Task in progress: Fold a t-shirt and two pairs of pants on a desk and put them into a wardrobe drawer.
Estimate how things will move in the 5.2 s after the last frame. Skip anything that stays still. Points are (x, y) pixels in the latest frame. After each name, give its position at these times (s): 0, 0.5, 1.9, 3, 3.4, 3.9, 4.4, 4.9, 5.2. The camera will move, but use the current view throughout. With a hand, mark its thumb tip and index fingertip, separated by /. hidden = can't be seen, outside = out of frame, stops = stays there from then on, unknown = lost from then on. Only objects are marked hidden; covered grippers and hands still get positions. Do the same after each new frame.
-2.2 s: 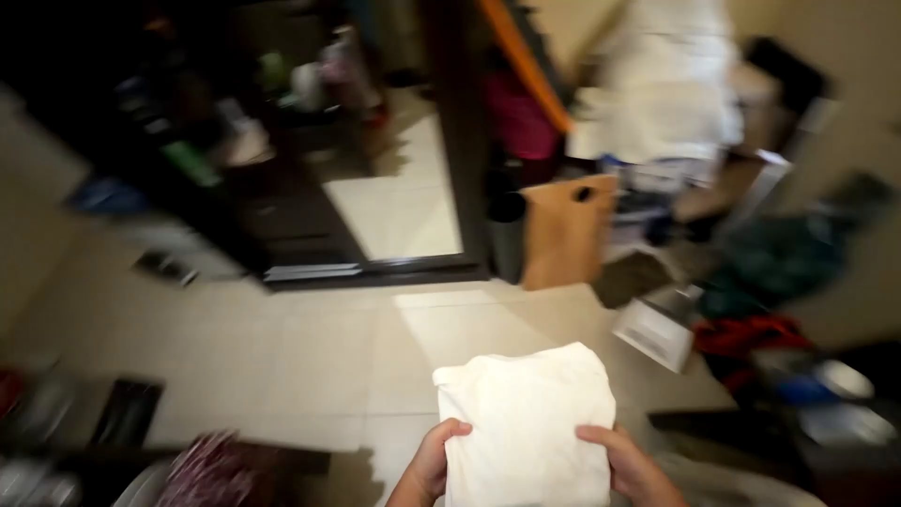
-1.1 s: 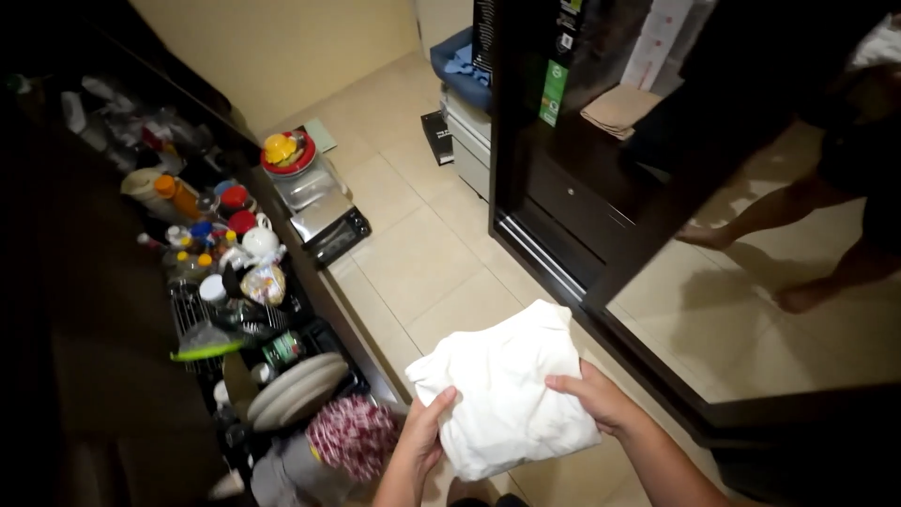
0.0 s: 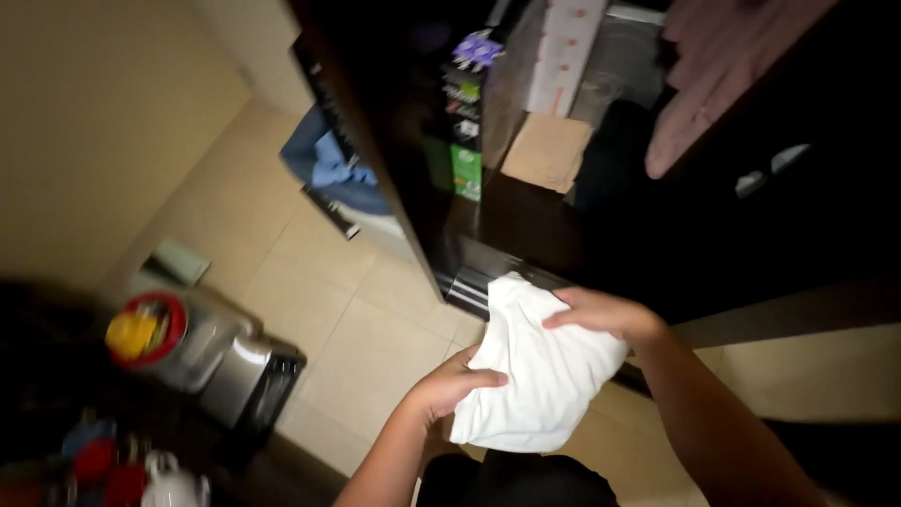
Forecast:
folded white t-shirt: (535, 366) (480, 274) (540, 99) (528, 121) (538, 120) (538, 120) hidden hidden hidden
left hand: (498, 370)/(501, 348) (447, 260)/(467, 260) (489, 150)/(477, 142) (491, 124)/(490, 138) (485, 129)/(483, 124) (490, 210)/(498, 205) (612, 378)/(623, 383) outside outside
right hand: (546, 323)/(535, 311) (579, 284)/(520, 259) (551, 164)/(563, 164) (538, 134)/(556, 113) (548, 152)/(550, 152) (618, 304)/(607, 307) outside outside outside

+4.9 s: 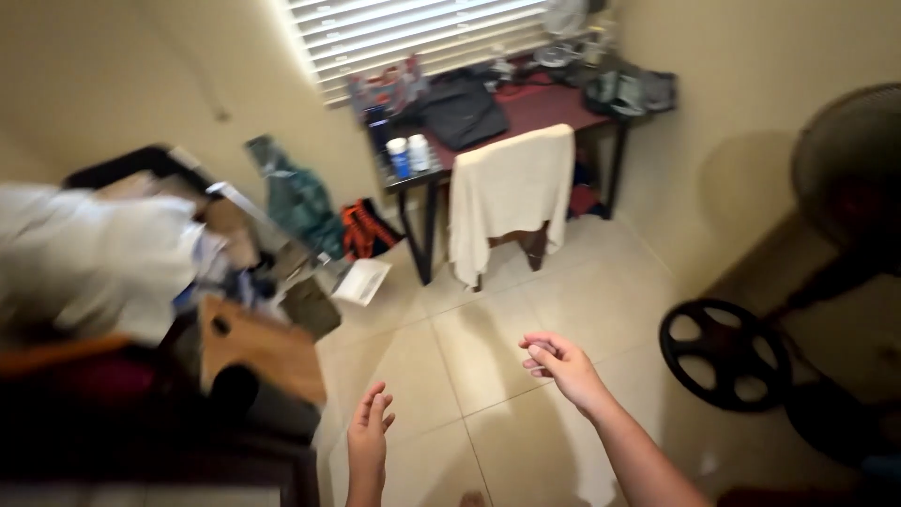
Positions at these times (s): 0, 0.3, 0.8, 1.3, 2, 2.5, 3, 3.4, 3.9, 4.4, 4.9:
dark grey shorts: (462, 110) (462, 110) (462, 110) (462, 110) (462, 110) (462, 110) (450, 6) outside outside (481, 62) (489, 76)
left hand: (377, 400)/(383, 388) (412, 316)/(414, 308) (427, 189)/(430, 186) (434, 126)/(437, 126) (460, 51)/(462, 54) (454, 54)/(454, 58) (451, 16)/(438, 8) outside outside (444, 56)/(442, 61) (445, 35)/(428, 41)
right hand: (535, 348)/(525, 341) (563, 280)/(554, 276) (542, 167)/(531, 169) (535, 98)/(528, 101) (530, 41)/(525, 48) (478, 37)/(481, 41) outside outside outside (555, 31)/(551, 34) (541, 66)/(550, 68)

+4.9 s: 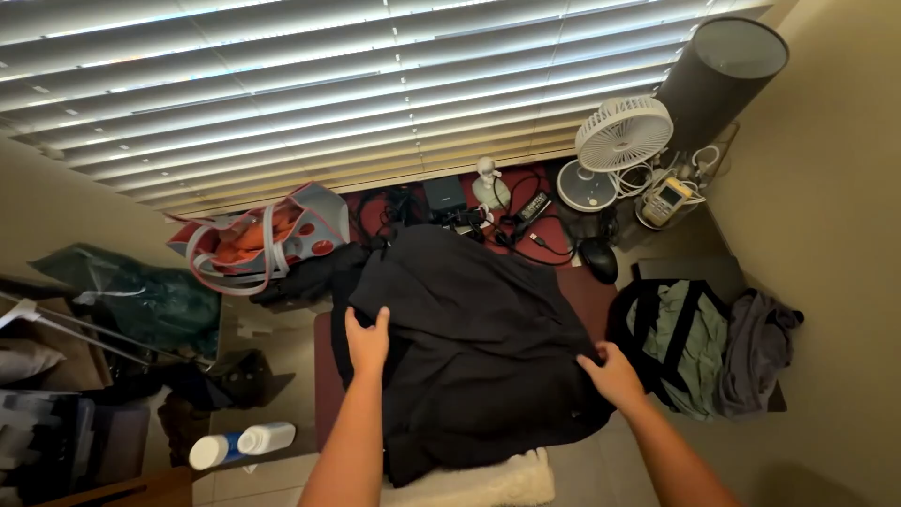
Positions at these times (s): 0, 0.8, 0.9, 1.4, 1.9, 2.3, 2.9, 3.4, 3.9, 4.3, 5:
dark grey shorts: (479, 352) (457, 370) (458, 374) (470, 410) (465, 327) (470, 326) (457, 325) (464, 360) (443, 335) (439, 325) (497, 328)
left hand: (387, 309)/(354, 305) (343, 363)/(319, 354) (348, 349)/(324, 340) (314, 416)/(330, 384) (323, 308)/(303, 305) (388, 414)/(365, 415) (391, 402)/(393, 405) (325, 504)/(338, 495) (298, 309)/(314, 301) (359, 351)/(340, 327) (416, 367)/(406, 342)
right hand: (580, 360)/(596, 353) (517, 291)/(540, 277) (506, 297)/(509, 295) (607, 371)/(603, 372) (571, 242)/(578, 233) (587, 366)/(612, 353) (600, 342)/(582, 331) (612, 371)/(603, 360) (556, 321)/(560, 319) (522, 332)/(555, 323) (587, 340)/(595, 329)

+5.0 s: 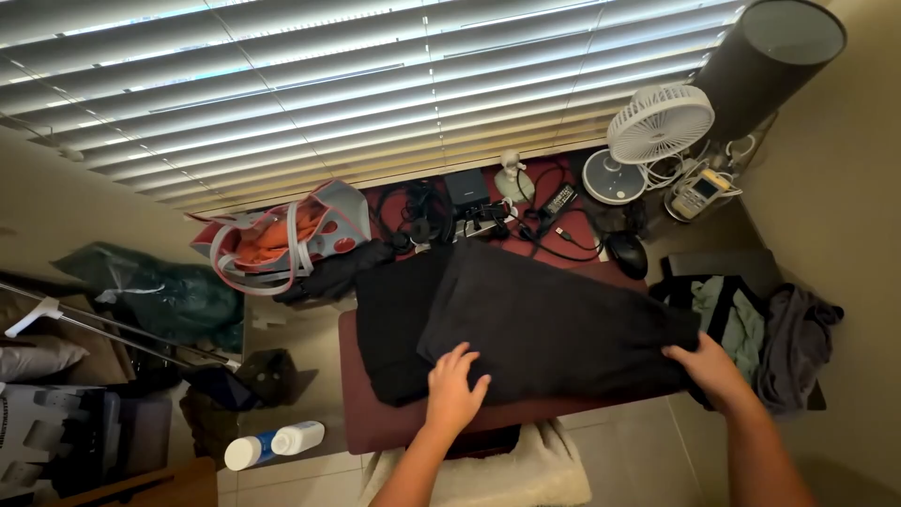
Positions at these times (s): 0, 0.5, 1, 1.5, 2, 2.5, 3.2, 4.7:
dark grey shorts: (549, 330) (492, 330) (492, 338) (492, 334) (516, 368) (499, 365) (531, 403) (519, 297)
left hand: (485, 379)/(472, 353) (453, 332)/(446, 331) (450, 350)/(430, 347) (496, 370)/(488, 353) (543, 362)/(530, 318) (485, 340)/(458, 320) (405, 394)/(376, 372) (486, 214)/(478, 158)
right hand: (665, 348)/(671, 335) (496, 360)/(504, 340) (550, 364)/(560, 362) (540, 351)/(549, 304) (544, 379)/(536, 317) (570, 367)/(582, 365) (636, 374)/(659, 356) (548, 204)/(554, 172)

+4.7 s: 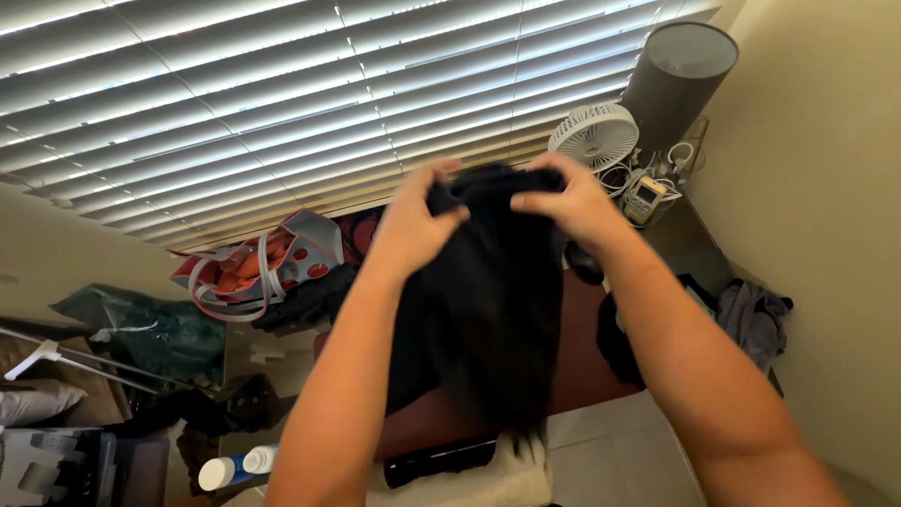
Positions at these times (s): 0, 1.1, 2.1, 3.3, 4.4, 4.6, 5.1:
dark grey shorts: (493, 289) (511, 357) (521, 342) (515, 337) (573, 353) stops
folded black pants: (408, 359) (408, 359) (408, 359) (408, 359) (440, 344) (447, 347) (419, 362)
left hand: (462, 214)/(453, 166) (485, 478)/(494, 463) (492, 366)/(483, 341) (522, 448)/(516, 396) (421, 365)/(395, 353) (429, 381)/(413, 369) (421, 373)/(414, 361)
right hand: (517, 206)/(524, 179) (552, 462)/(542, 444) (580, 383)/(572, 369) (567, 348)/(568, 313) (485, 372)/(498, 380) (487, 362)/(500, 359) (442, 413)/(446, 400)

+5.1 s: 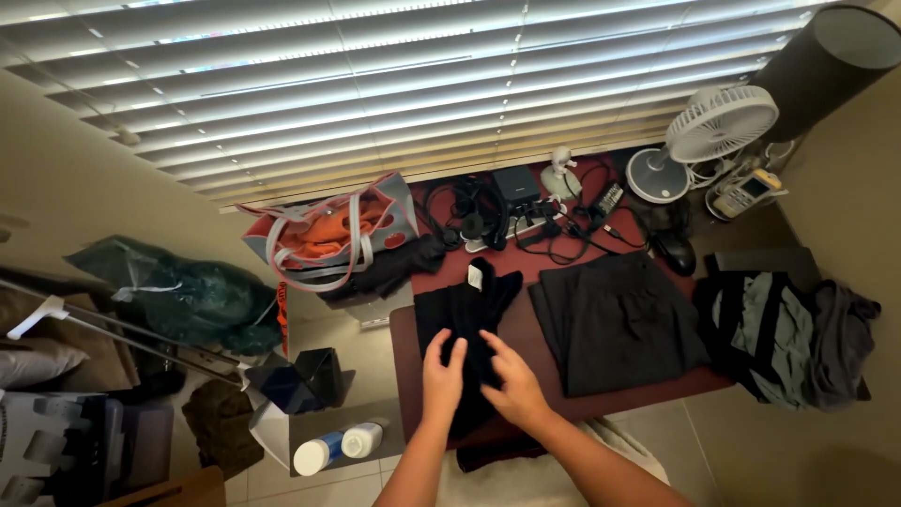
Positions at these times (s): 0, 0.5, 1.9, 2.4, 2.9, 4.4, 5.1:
dark grey shorts: (617, 323) (617, 323) (613, 320) outside outside hidden hidden
folded black pants: (465, 331) (486, 333) (448, 300) (448, 300) hidden hidden hidden
left hand: (459, 343)/(448, 331) (490, 387)/(466, 347) (605, 373)/(593, 338) unknown
right hand: (486, 384)/(492, 371) (614, 377)/(607, 380) (615, 388)/(605, 372) unknown

